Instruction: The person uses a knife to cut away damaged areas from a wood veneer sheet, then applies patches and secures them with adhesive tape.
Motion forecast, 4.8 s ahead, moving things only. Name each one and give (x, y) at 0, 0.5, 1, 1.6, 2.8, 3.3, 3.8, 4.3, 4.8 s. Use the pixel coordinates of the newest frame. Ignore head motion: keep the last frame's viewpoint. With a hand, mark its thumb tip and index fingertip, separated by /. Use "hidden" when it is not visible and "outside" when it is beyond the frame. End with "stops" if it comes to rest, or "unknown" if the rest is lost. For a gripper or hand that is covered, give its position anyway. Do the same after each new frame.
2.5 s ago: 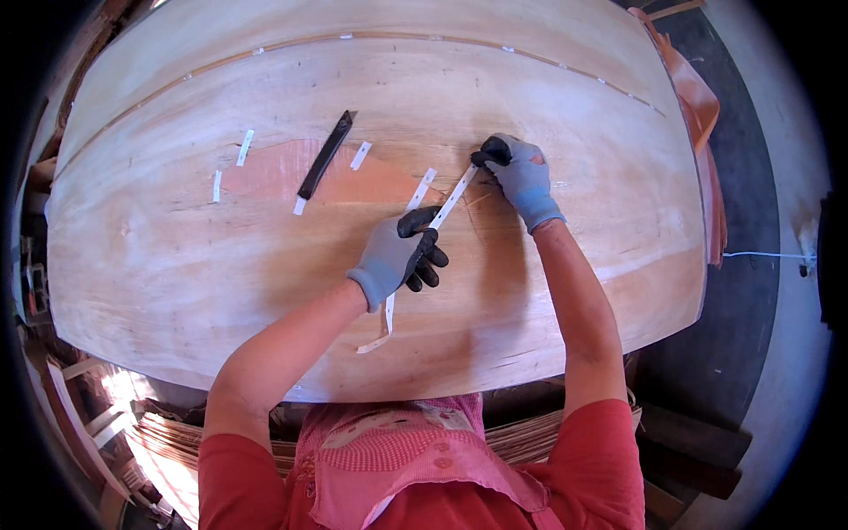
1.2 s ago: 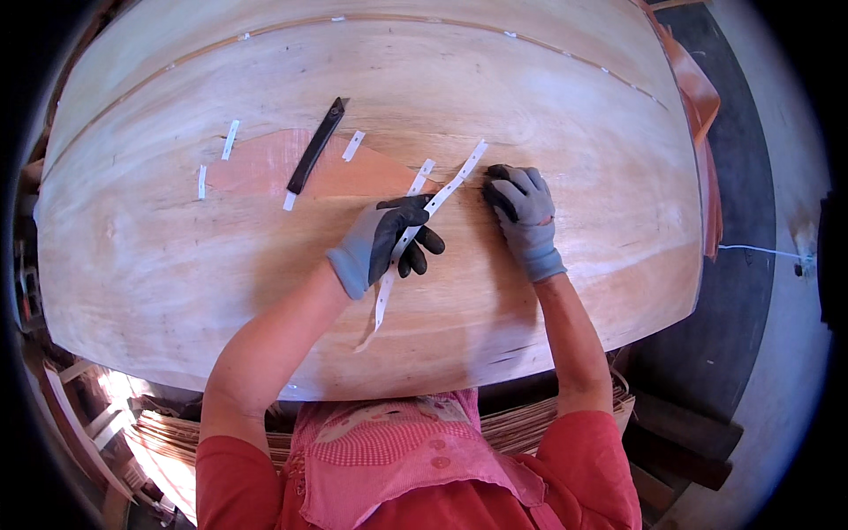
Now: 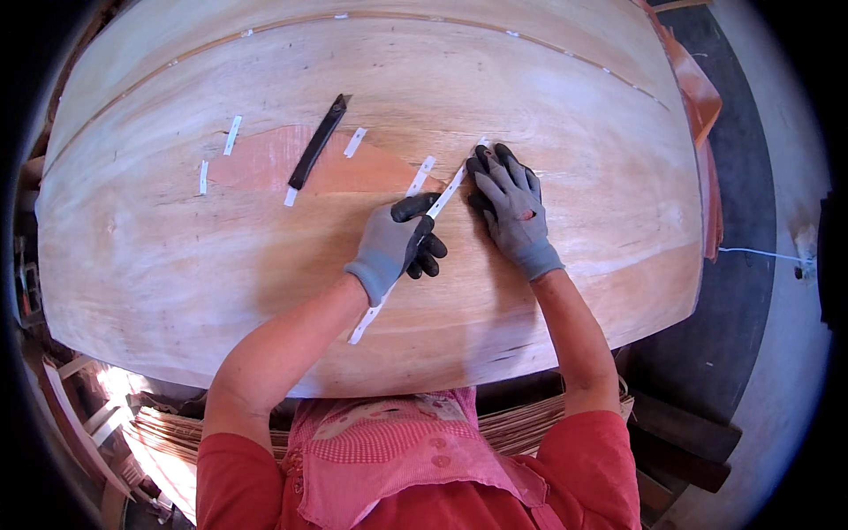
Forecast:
white perforated tape strip: (419, 232) (414, 240) (319, 208) (506, 217) (433, 176) (485, 198) (473, 207) (493, 203) (483, 208)
left hand: (429, 219)/(438, 199) (430, 224)/(435, 205) (337, 186)/(344, 188) (523, 198)/(519, 202) (453, 156)/(454, 160) (499, 184)/(496, 193) (481, 203)/(480, 212) (505, 183)/(508, 193) (492, 201)/(488, 218)
right hand: (479, 201)/(475, 162) (459, 244)/(445, 198) (448, 245)/(443, 203) (545, 215)/(565, 186) (535, 208)/(540, 175) (510, 210)/(521, 171) (509, 208)/(530, 161) (510, 210)/(543, 162) (512, 214)/(526, 165)

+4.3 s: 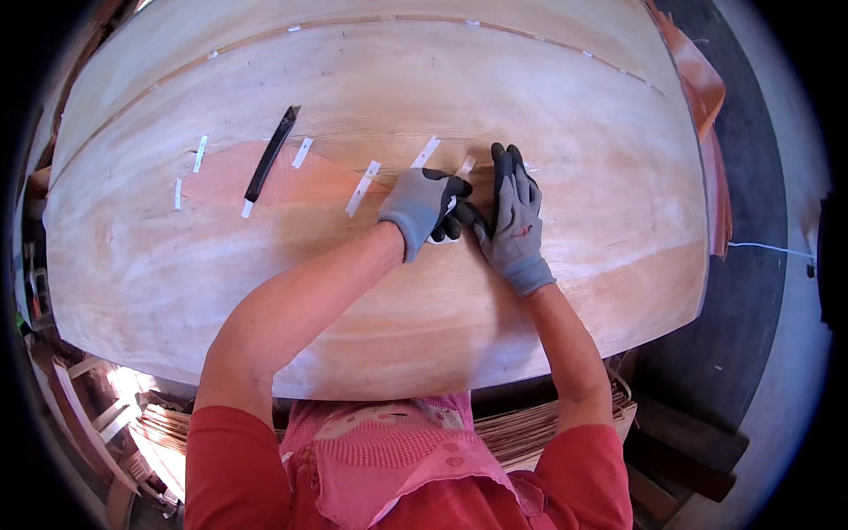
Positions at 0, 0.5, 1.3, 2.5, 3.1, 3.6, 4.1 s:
black utility knife: (272, 154) (272, 154) (272, 154) (272, 154) (272, 154) (278, 161) (325, 129)
white perforated tape strip: (450, 204) (439, 210) (361, 170) (307, 235) (333, 283) (240, 312) (202, 317)
left hand: (461, 182)/(467, 193) (446, 202)/(446, 220) (364, 147)/(371, 162) (298, 246)/(307, 241) (318, 340)/(300, 287) (233, 321)/(250, 308) (201, 331)/(213, 316)
right hand: (469, 211)/(500, 156) (473, 215)/(482, 162) (453, 194)/(445, 150) (381, 202)/(354, 166) (345, 260)/(341, 261) (271, 179)/(279, 145) (322, 124)/(326, 92)

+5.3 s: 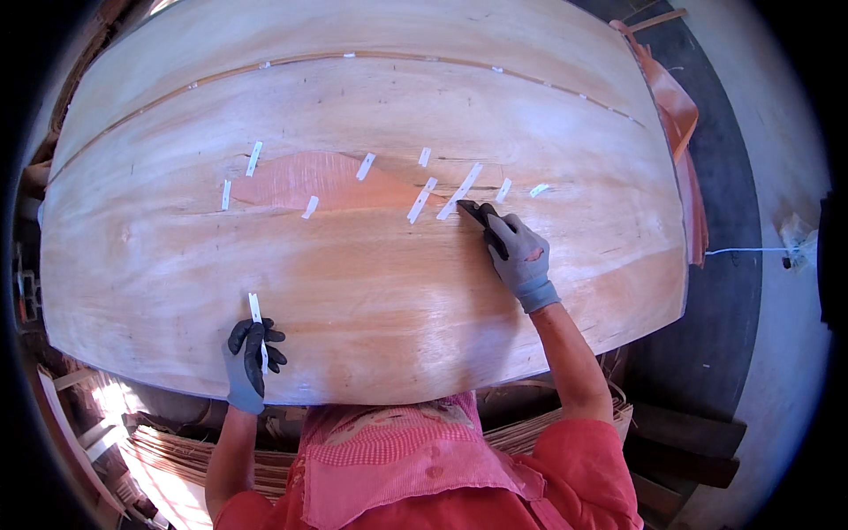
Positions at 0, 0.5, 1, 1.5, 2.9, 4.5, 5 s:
black utility knife: (477, 215) (488, 238) (490, 246) (508, 253) (135, 410) (62, 279) (56, 279)
white perforated tape strip: (258, 326) (195, 334) (195, 337) (193, 352) (185, 457) (58, 362) (36, 327)
left hand: (256, 325)/(266, 324) (190, 324)/(199, 317) (190, 327)/(197, 321) (181, 333)/(188, 324) (193, 465)/(187, 456) (59, 367)/(59, 363) (36, 331)/(36, 325)
right hand: (492, 240)/(489, 218) (505, 259)/(504, 233) (501, 261)/(504, 231) (512, 258)/(512, 233) (137, 422)/(141, 419) (63, 286)/(62, 275) (57, 264)/(58, 253)

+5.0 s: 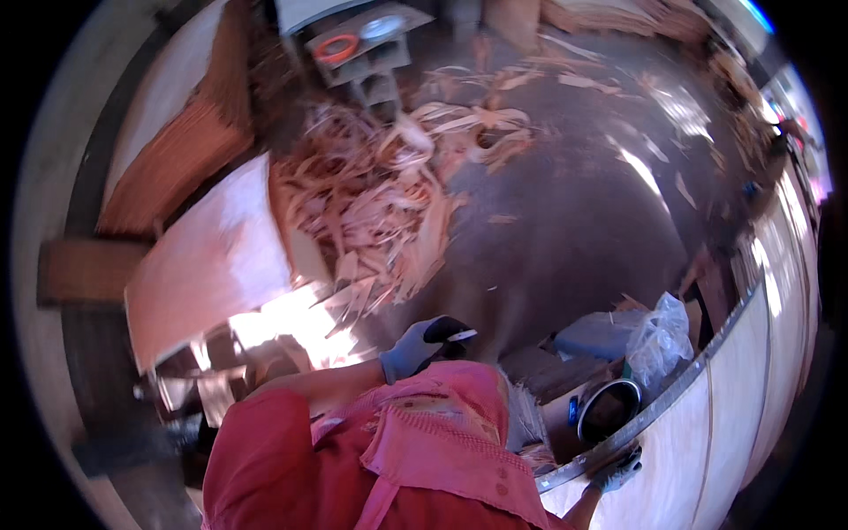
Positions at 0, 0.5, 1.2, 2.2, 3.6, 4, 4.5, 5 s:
black utility knife: (618, 479) (617, 466) hidden (738, 246) (749, 234) (768, 256) (767, 277) (761, 275)
white perforated tape strip: (460, 337) (539, 242) (673, 183) (744, 232) (757, 234) hidden hidden hidden
left hand: (457, 349)/(465, 336) (548, 237)/(551, 242) (675, 172)/(682, 182) (748, 228)/(749, 242) (760, 231)/(758, 237) (756, 178)/(754, 191) (728, 153)/(725, 172) (739, 182)/(735, 192)
right hand: (628, 451)/(638, 444) (620, 466)/(627, 459) (677, 322)/(685, 320) (738, 234)/(737, 243) (751, 232)/(747, 237) (769, 258)/(770, 262) (767, 277)/(771, 286) (761, 272)/(761, 281)

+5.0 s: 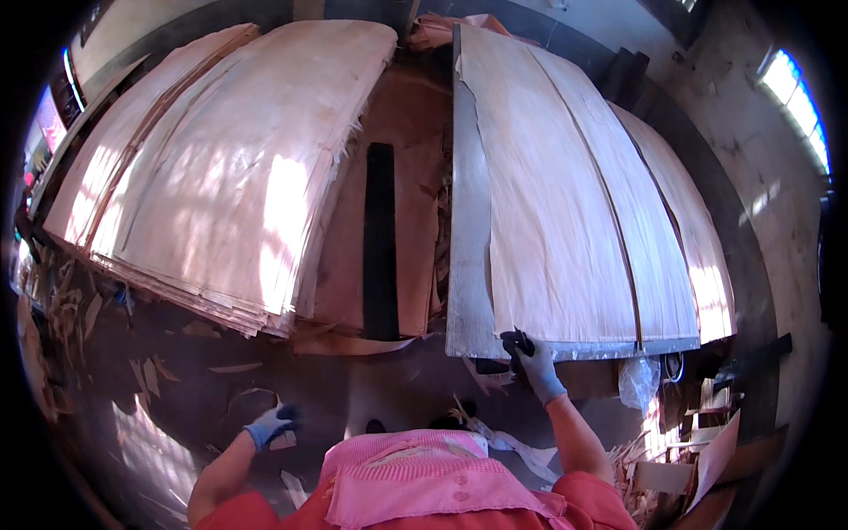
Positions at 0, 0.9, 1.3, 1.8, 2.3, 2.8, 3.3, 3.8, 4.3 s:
black utility knife: (511, 344) (498, 235) (491, 222) (493, 225) (486, 233) (501, 152) (499, 162) (483, 91) (466, 53)
left hand: (299, 429)/(304, 414) (347, 368)/(347, 359) (313, 325)/(307, 301) (277, 312)/(267, 285) (264, 320)/(263, 293) (264, 305)/(263, 310) (326, 185)/(327, 187) (365, 124)/(365, 128) (387, 81)/(388, 83)
right hand: (510, 349)/(509, 335) (503, 235)/(500, 216) (501, 230)/(497, 213) (501, 231)/(496, 211) (498, 239)/(495, 216) (504, 152)/(505, 139) (504, 163)/(505, 152) (483, 93)/(484, 88) (463, 53)/(468, 52)

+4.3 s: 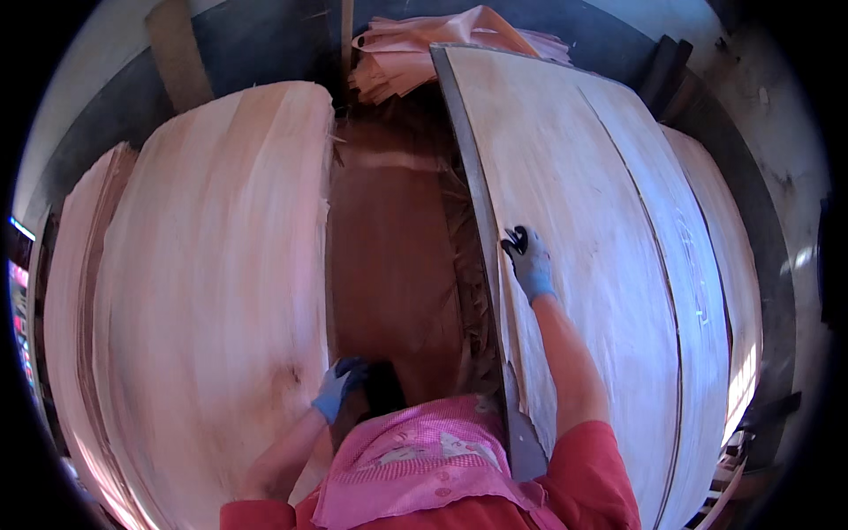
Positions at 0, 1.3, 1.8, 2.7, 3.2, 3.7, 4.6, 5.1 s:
black utility knife: (513, 240) (539, 174) (535, 179) (537, 169) (557, 170) (479, 329) (500, 308) (515, 284)
large pale veneer sheet: (623, 265) (582, 164) (579, 168) (573, 172) (570, 234) (565, 286) (593, 239) (591, 208)
left hand: (356, 372)/(359, 363) (476, 121)/(480, 126) (465, 107)/(462, 111) (470, 113)/(469, 90) (469, 131)/(480, 109) (464, 207)/(499, 202) (449, 218)/(463, 217) (429, 101)/(430, 106)
right hand: (507, 242)/(517, 230) (543, 172)/(547, 161) (540, 181)/(544, 170) (541, 174)/(544, 159) (555, 173)/(561, 162) (474, 342)/(501, 322) (498, 308)/(507, 302) (519, 278)/(521, 273)

